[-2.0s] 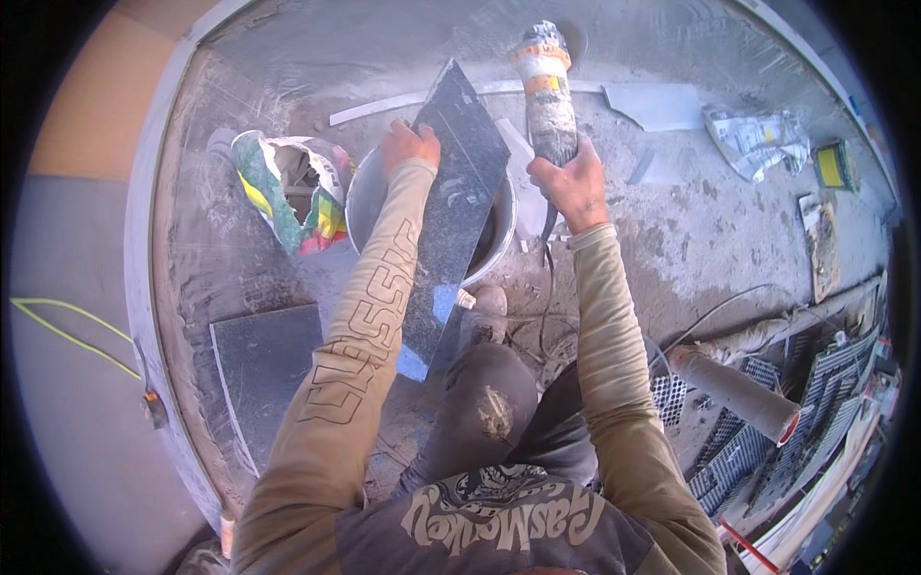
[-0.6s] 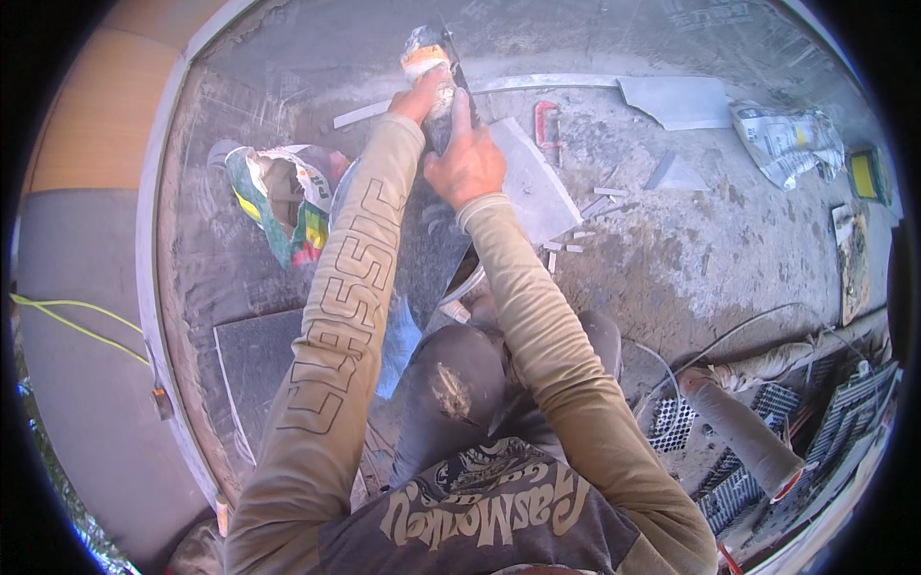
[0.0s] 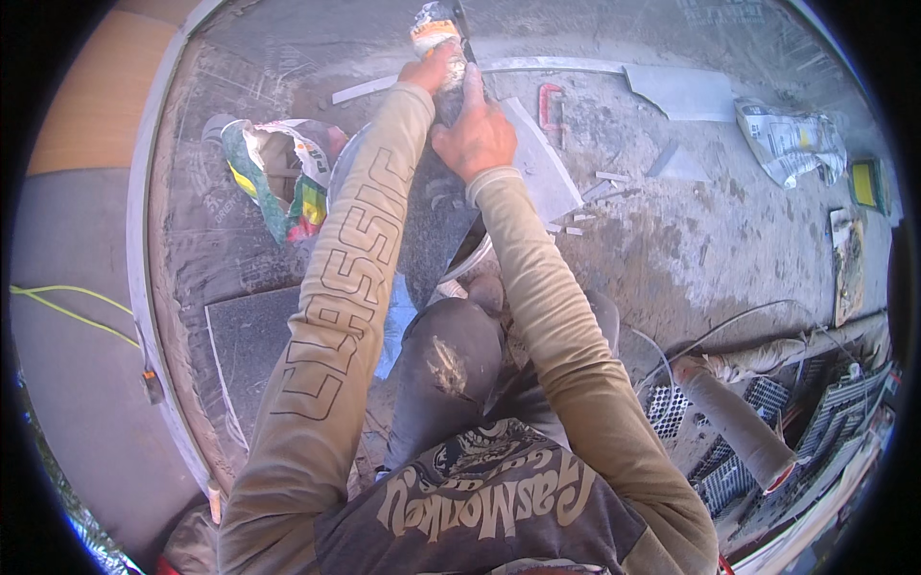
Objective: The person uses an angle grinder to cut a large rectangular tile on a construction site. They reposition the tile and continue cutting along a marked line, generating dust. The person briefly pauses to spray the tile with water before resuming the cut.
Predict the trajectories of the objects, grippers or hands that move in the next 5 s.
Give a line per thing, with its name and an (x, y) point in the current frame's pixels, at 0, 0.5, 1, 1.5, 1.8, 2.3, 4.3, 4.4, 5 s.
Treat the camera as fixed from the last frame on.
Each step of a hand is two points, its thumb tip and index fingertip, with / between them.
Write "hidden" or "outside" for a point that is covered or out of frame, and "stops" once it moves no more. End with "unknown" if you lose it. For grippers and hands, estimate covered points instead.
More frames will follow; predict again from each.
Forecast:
angle grinder: (445, 52) (446, 53) (444, 52) (444, 51) (443, 52) (443, 57) (443, 73) (439, 70) (447, 67)
left hand: (447, 43)/(430, 68) (449, 44)/(432, 67) (446, 44)/(432, 66) (447, 44)/(435, 63) (447, 45)/(436, 61) (445, 47)/(440, 60) (424, 98)/(398, 93) (425, 92)/(402, 88) (446, 83)/(416, 79)

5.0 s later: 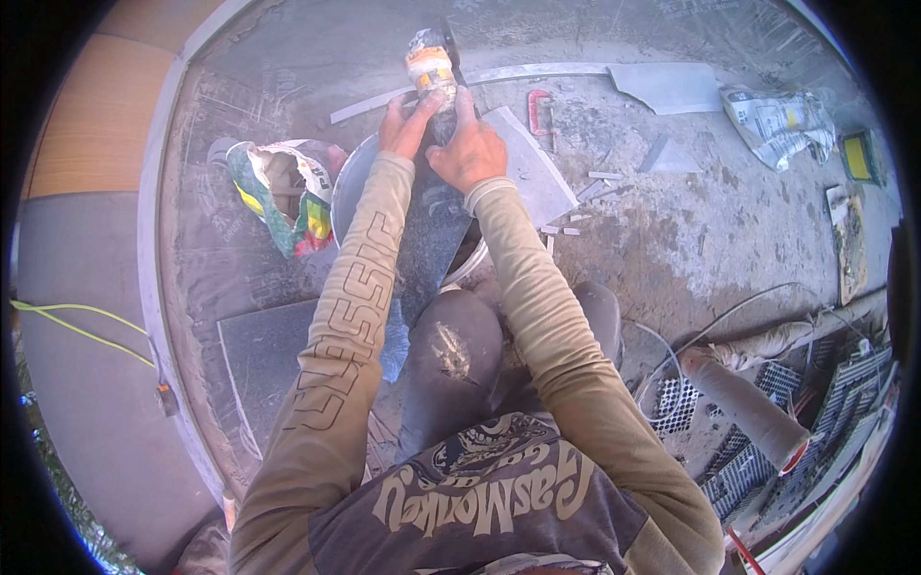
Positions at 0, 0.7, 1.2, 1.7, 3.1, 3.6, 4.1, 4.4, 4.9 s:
right hand: (437, 153)/(469, 90) (442, 155)/(475, 95) (442, 159)/(475, 97) (444, 158)/(475, 97) (444, 166)/(476, 104) stops

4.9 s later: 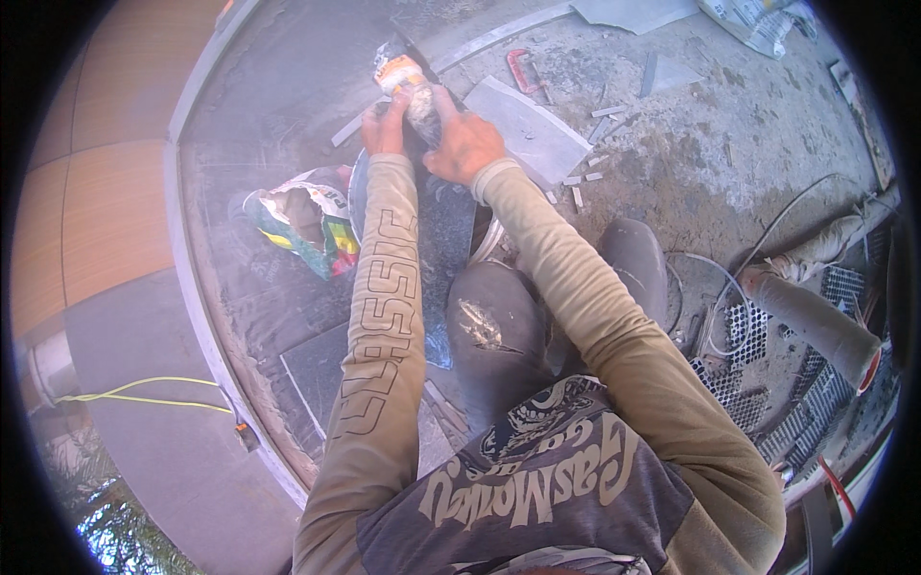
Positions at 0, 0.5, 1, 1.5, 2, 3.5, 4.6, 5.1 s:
angle grinder: (407, 88) (414, 90) (412, 91) (418, 95) (415, 89) (429, 103) (430, 112) (433, 113)
left hand: (402, 92)/(391, 95) (405, 91)/(396, 96) (405, 91)/(395, 98) (407, 95)/(398, 95) (406, 94)/(396, 95) (413, 99)/(406, 96) (424, 149)/(396, 146) (422, 149)/(395, 141)
right hand: (435, 157)/(446, 89) (442, 162)/(452, 92) (441, 163)/(451, 93) (448, 170)/(458, 100) (440, 160)/(452, 91) (453, 181)/(468, 109) (454, 188)/(470, 117) (456, 190)/(474, 118)

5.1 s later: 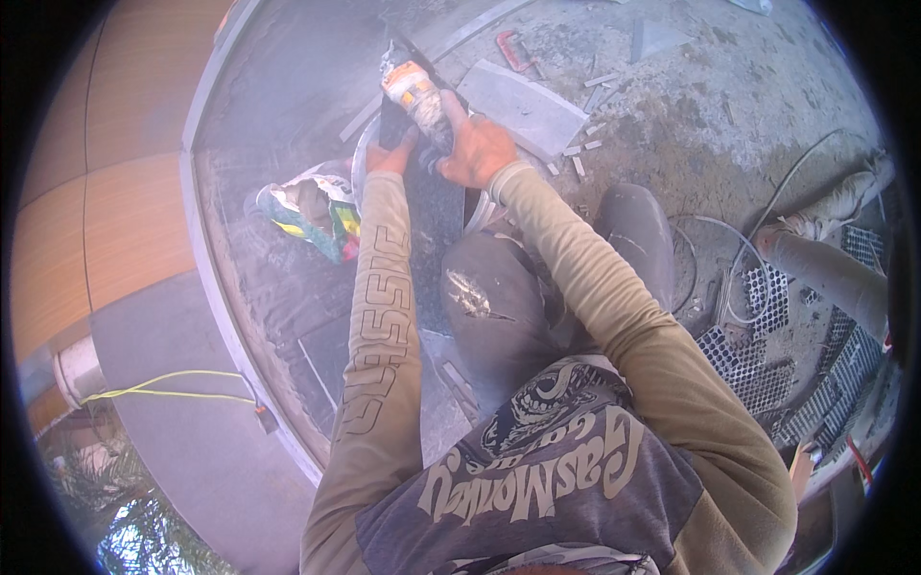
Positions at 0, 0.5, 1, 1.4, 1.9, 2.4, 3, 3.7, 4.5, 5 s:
angle grinder: (414, 95) (420, 96) (421, 99) (424, 101) (428, 105) (436, 111) (429, 116) (459, 139) (555, 121) (396, 72)
large dark tile with pointed end: (429, 208) (429, 206) (426, 208) (425, 206) (427, 206) (428, 205) (420, 206) (416, 201) (392, 210) (392, 210)
left hand: (416, 133)/(392, 130) (417, 131)/(392, 126) (418, 131)/(391, 132) (422, 130)/(392, 134) (419, 132)/(392, 133) (418, 131)/(392, 132) (406, 133)/(377, 132) (405, 135)/(370, 134) (565, 125)/(566, 116) (397, 62)/(415, 65)
right hand: (444, 163)/(455, 95) (452, 167)/(458, 98) (457, 170)/(460, 97) (462, 172)/(466, 99) (464, 176)/(469, 104) (470, 184)/(477, 110) (470, 191)/(473, 117) (497, 213)/(511, 142) (566, 198)/(588, 132) (430, 138)/(435, 74)

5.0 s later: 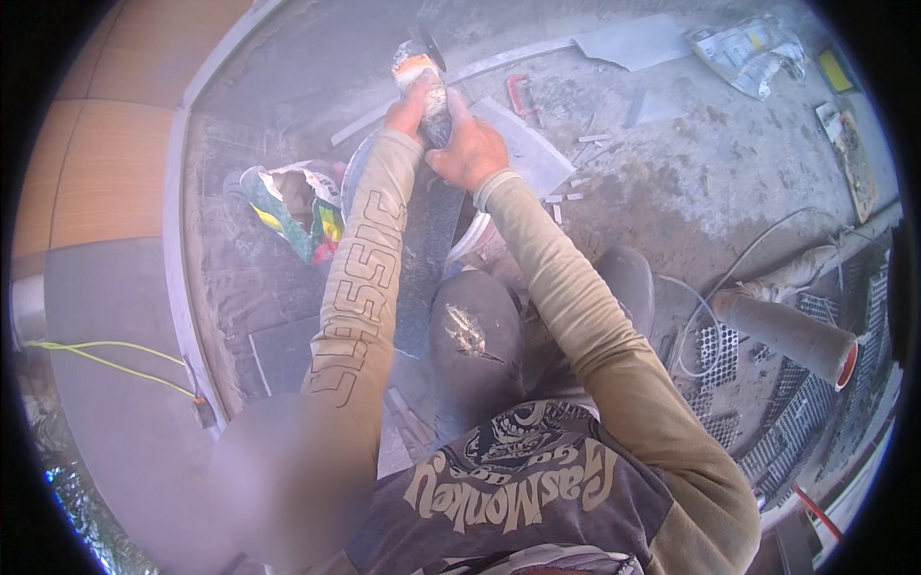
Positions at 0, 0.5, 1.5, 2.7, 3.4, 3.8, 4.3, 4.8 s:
angle grinder: (423, 85) (423, 93) (455, 143) (450, 133) (445, 132) (435, 115) (422, 85) (524, 97)
large dark tile with pointed end: (422, 216) (422, 216) (422, 216) (422, 216) (406, 208) (412, 206) (417, 201) (406, 183)
left hand: (425, 76)/(438, 84) (422, 85)/(432, 92) (458, 134)/(465, 137) (453, 125)/(462, 131) (438, 155)/(383, 150) (441, 157)/(381, 147) (442, 158)/(384, 146) (472, 166)/(448, 145)
right hand: (440, 155)/(460, 96) (439, 157)/(456, 100) (478, 220)/(493, 145) (473, 206)/(487, 136) (474, 203)/(487, 136) (460, 182)/(472, 118) (437, 139)/(448, 91) (528, 157)/(549, 116)

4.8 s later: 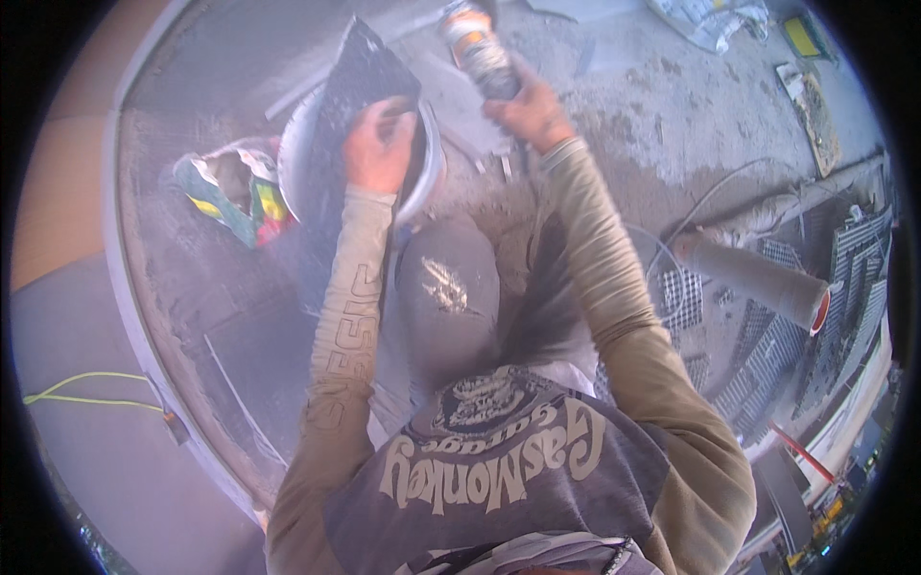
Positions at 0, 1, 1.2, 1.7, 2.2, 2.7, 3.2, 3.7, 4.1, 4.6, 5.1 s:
angle grinder: (478, 46) (620, 144) (615, 140) (610, 131) (611, 130) (613, 130) (611, 130) (614, 130) (621, 134) (616, 132) (603, 135)
large dark tile with pointed end: (350, 155) (354, 215) stops
blue and white power plug: hidden (424, 255) (418, 258) (413, 282) (409, 307) (405, 332) (393, 340) (383, 353) (374, 366) (380, 381) hidden
left hand: (422, 126)/(390, 105) (421, 267)/(407, 268) (430, 253)/(416, 253) (402, 305)/(388, 305) (411, 338)/(399, 340) (405, 325)/(396, 329) (403, 335)/(397, 340) (390, 339)/(384, 346) (383, 378)/(367, 393) (388, 400)/(365, 404) (294, 355)/(292, 356)
right hand: (485, 111)/(504, 66) (607, 176)/(634, 149) (604, 176)/(625, 153) (599, 180)/(627, 164) (596, 178)/(629, 162) (600, 176)/(630, 159) (599, 176)/(629, 161) (603, 179)/(631, 162) (609, 178)/(637, 163) (605, 174)/(629, 160) (588, 180)/(621, 164)

